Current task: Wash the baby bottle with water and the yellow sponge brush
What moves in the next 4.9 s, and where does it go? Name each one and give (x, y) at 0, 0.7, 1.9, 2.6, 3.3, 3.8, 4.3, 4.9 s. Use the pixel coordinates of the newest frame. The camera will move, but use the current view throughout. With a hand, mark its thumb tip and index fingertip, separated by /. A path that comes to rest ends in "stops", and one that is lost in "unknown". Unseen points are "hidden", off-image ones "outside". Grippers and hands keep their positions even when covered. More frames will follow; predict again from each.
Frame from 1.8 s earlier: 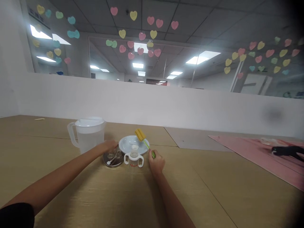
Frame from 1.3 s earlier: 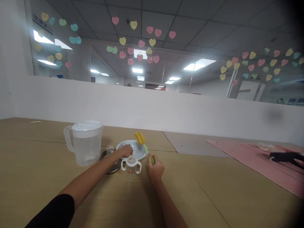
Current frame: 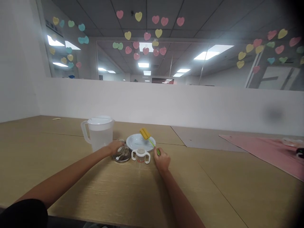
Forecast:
yellow sponge brush with green handle: (150, 141) (150, 139) (150, 145) (154, 147) (148, 138) (143, 128) stops
clear baby bottle with white handles: (141, 157) (142, 156) (133, 132) (139, 138) (140, 157) stops
thin wire straw brush: (121, 154) (121, 154) (121, 154) (121, 154) (121, 154) (143, 142) (143, 143) (142, 139)
left hand: (117, 151)/(124, 146) (145, 163)/(144, 153) (139, 133)/(140, 135) (140, 137)/(138, 131) (128, 146)/(129, 145) (127, 151)/(127, 150) (126, 149)/(127, 151) (123, 137)/(126, 137)
right hand: (156, 147)/(157, 151) (157, 146)/(157, 151) (152, 148)/(153, 153) (160, 151)/(160, 154) (159, 150)/(158, 154) (153, 141)/(153, 144) (153, 142)/(153, 145) (150, 139)/(151, 139)

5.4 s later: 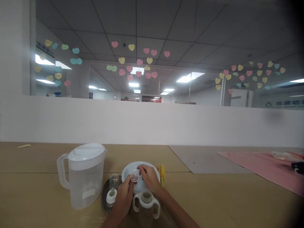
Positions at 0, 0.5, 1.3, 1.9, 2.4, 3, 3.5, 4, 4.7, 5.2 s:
clear silicone nipple: (134, 176) (133, 182) (133, 183) hidden hidden hidden hidden hidden hidden (141, 161)
thin wire straw brush: (143, 175) (142, 176) hidden hidden hidden hidden hidden (139, 173) (147, 167) (140, 175)
left hand: (133, 179)/(137, 180) (133, 183)/(136, 185) (133, 184)/(136, 186) (132, 184)/(135, 187) (133, 186)/(136, 188) (133, 184)/(136, 184) (134, 184)/(135, 190) unknown
right hand: (140, 163)/(138, 172) (150, 172)/(147, 178) (136, 181)/(137, 187) (127, 181)/(133, 185) (124, 186)/(129, 190) (130, 183)/(132, 187) (128, 180)/(134, 187) (137, 172)/(136, 180) (156, 162)/(157, 167) (152, 154)/(151, 159)

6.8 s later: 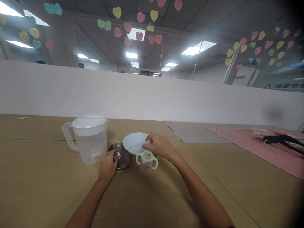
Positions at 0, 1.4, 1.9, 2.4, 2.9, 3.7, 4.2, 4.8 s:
clear baby bottle with white handles: (147, 163) (147, 163) (146, 163) (143, 162) (144, 163) (141, 165) stops
white bottle collar ring: (116, 155) (140, 147) (147, 148) (145, 154) (145, 157) (142, 159) hidden hidden
clear silicone nipple: (150, 142) (142, 146) (147, 143) hidden hidden hidden hidden hidden
left hand: (116, 155)/(118, 151) (139, 153)/(143, 152) (149, 165)/(142, 150) (146, 165)/(139, 150) (147, 166)/(140, 152) (147, 165)/(139, 151) (147, 166)/(137, 149) (142, 168)/(137, 149)
right hand: (144, 145)/(146, 142) (138, 146)/(134, 139) (141, 150)/(146, 145) (144, 150)/(143, 147) (141, 141)/(146, 145) (138, 146)/(142, 149) (141, 155)/(140, 142) (135, 153)/(141, 144)

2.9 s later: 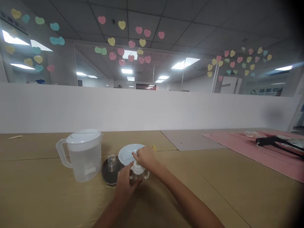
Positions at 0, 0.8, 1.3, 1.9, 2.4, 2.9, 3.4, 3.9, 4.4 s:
clear plastic bottle cap: (112, 163) (112, 163) (112, 163) (112, 163) (119, 156) (129, 147) (137, 160) stops
left hand: (140, 177)/(134, 162) (141, 176)/(133, 162) (140, 176)/(130, 159) (136, 179)/(130, 159) (113, 161)/(115, 155) (129, 152)/(131, 146) (134, 169)/(130, 154) (137, 177)/(133, 162) (137, 183)/(134, 165)
right hand: (133, 152)/(139, 155) (131, 157)/(135, 159) (134, 165)/(133, 153) (127, 164)/(134, 154) (136, 149)/(140, 147) (135, 158)/(134, 139) (133, 169)/(132, 157) (134, 173)/(134, 158) (134, 173)/(135, 158)

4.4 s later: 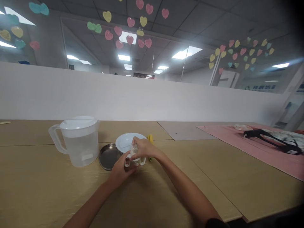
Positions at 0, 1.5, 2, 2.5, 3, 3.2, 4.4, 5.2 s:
white bottle collar ring: (134, 155) (134, 155) (133, 156) (134, 154) (134, 155) (134, 154) (137, 136) (148, 160)
right hand: (132, 160)/(133, 146) (135, 150)/(138, 144) (127, 149)/(135, 149) (131, 154)/(128, 142) (127, 156)/(129, 147) (129, 155)/(128, 145) (141, 131)/(140, 130) (132, 153)/(136, 154)

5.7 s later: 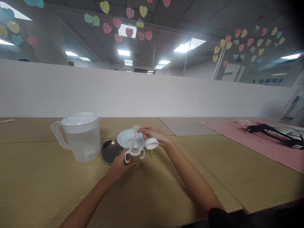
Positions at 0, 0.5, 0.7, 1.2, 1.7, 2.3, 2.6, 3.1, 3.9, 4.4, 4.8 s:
white bottle collar ring: (152, 144) (148, 141) (149, 146) (149, 147) (144, 141) (132, 136) (133, 138) (132, 138) (129, 142) stops
clear silicone nipple: (136, 129) (142, 129) hidden hidden hidden (141, 131) (141, 133) (142, 128) hidden hidden hidden
left hand: (136, 162)/(132, 149) (136, 163)/(132, 149) (136, 163)/(132, 149) (136, 162)/(130, 146) (135, 160)/(128, 142) (138, 137)/(135, 129) (139, 140)/(135, 132) (134, 142)/(130, 134) (105, 138)/(101, 131) unknown
right hand: (138, 129)/(140, 134) (143, 129)/(145, 134) (143, 135)/(144, 138) (143, 136)/(143, 137) (141, 128)/(140, 131) (139, 134)/(137, 131) (140, 136)/(138, 134) (143, 127)/(143, 128) (143, 135)/(142, 133) (167, 137)/(165, 139) (167, 143)/(164, 143)

